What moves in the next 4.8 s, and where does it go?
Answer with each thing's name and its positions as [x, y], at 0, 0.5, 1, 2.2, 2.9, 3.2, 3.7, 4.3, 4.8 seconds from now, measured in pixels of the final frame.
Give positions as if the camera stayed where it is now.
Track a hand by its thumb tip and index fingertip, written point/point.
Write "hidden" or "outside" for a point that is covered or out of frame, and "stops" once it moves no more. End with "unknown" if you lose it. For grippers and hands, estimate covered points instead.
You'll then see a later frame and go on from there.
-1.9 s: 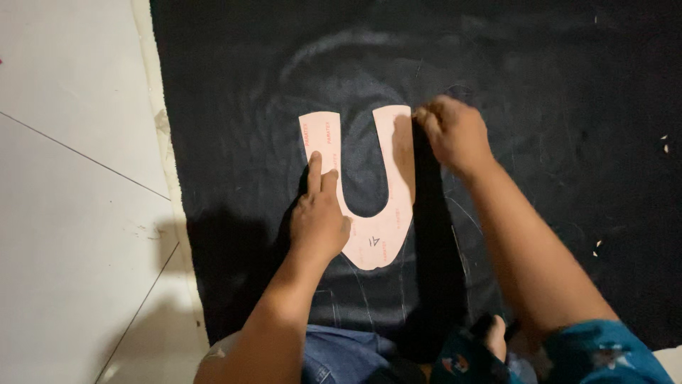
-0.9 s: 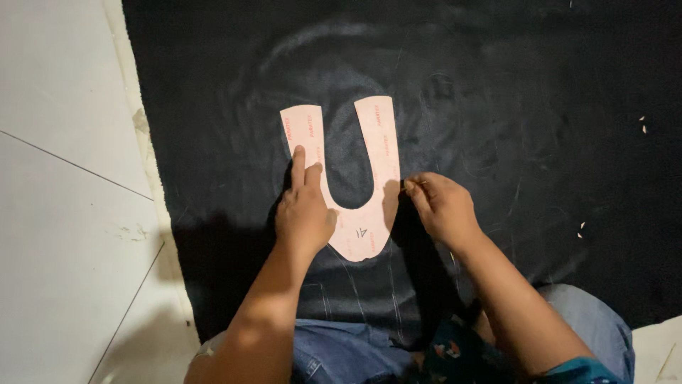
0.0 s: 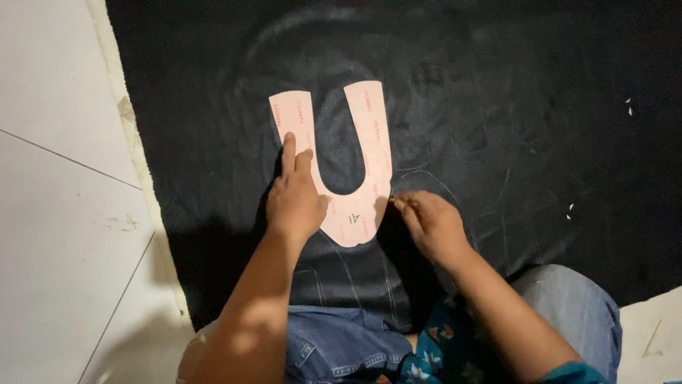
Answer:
thin yellow marking pen: [399, 199] [395, 212] [374, 240] [330, 229] [377, 236] [325, 196] hidden hidden hidden
left hand: [324, 201]/[305, 153] [323, 200]/[305, 153] [324, 199]/[305, 152] [324, 198]/[309, 153] [323, 198]/[307, 155] [359, 213]/[356, 206] [370, 215]/[363, 210] [369, 211]/[359, 204] [338, 207]/[322, 191]
right hand: [400, 209]/[398, 201] [397, 223]/[394, 214] [381, 253]/[375, 241] [338, 248]/[330, 234] [386, 251]/[378, 239] [334, 202]/[331, 196] [307, 183]/[299, 178] [296, 158]/[292, 158] [336, 95]/[333, 97]

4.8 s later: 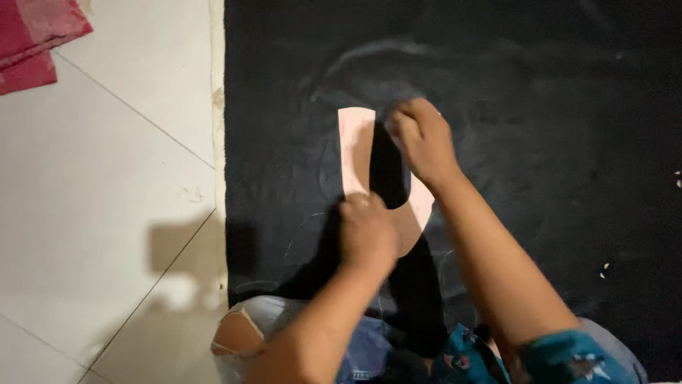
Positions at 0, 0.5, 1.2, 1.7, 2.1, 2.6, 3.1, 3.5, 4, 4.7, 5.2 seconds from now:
pink U-shaped shoe pattern template: [396, 221] [396, 242] [378, 89] [357, 81] stops
thin yellow marking pen: hidden [434, 201] [430, 166] [412, 148] [413, 152] [422, 183] [420, 190] [417, 190] stops
left hand: [379, 223]/[367, 205] [361, 221]/[366, 216] [294, 153]/[297, 142] [309, 177]/[300, 163] [311, 179]/[302, 152] [309, 180]/[300, 150] stops
right hand: [402, 121]/[398, 122] [422, 205]/[418, 195] [411, 175]/[405, 176] [397, 155]/[406, 145] [399, 160]/[405, 150] [421, 186]/[419, 179] [404, 198]/[411, 175] [403, 198]/[407, 175] [403, 198]/[406, 175] [402, 198]/[405, 175] [414, 194]/[406, 177]

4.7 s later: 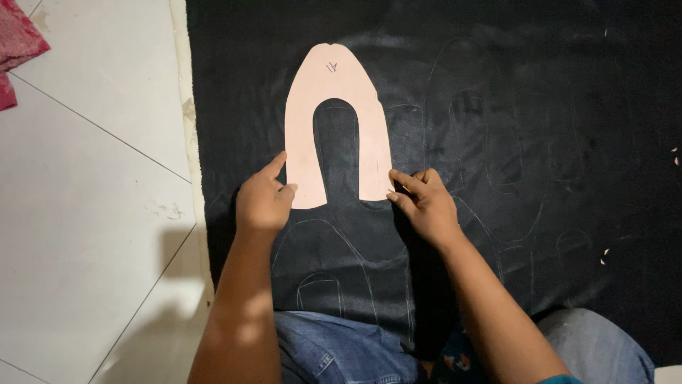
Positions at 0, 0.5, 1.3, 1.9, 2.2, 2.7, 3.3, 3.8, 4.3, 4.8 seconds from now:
right hand: [391, 197]/[392, 174] [403, 192]/[394, 175] [393, 198]/[394, 174] [393, 199]/[394, 176] [393, 198]/[395, 174] [393, 196]/[394, 172] [394, 196]/[394, 172] [394, 197]/[395, 172] [407, 193]/[398, 180] [394, 198]/[396, 181]

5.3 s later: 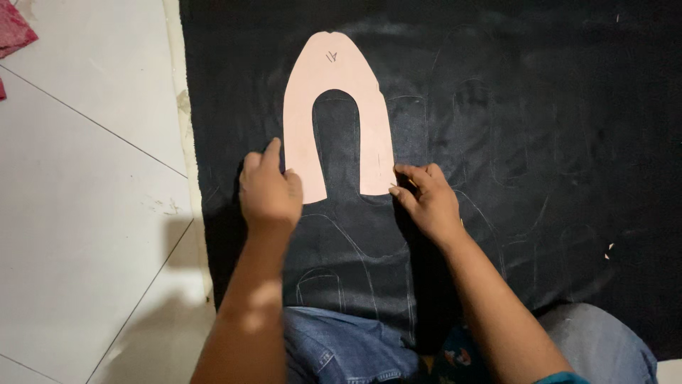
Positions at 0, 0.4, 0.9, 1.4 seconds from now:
left hand: [290, 174]/[270, 142] [372, 176]/[324, 142] [379, 180]/[332, 142] [380, 183]/[334, 141]

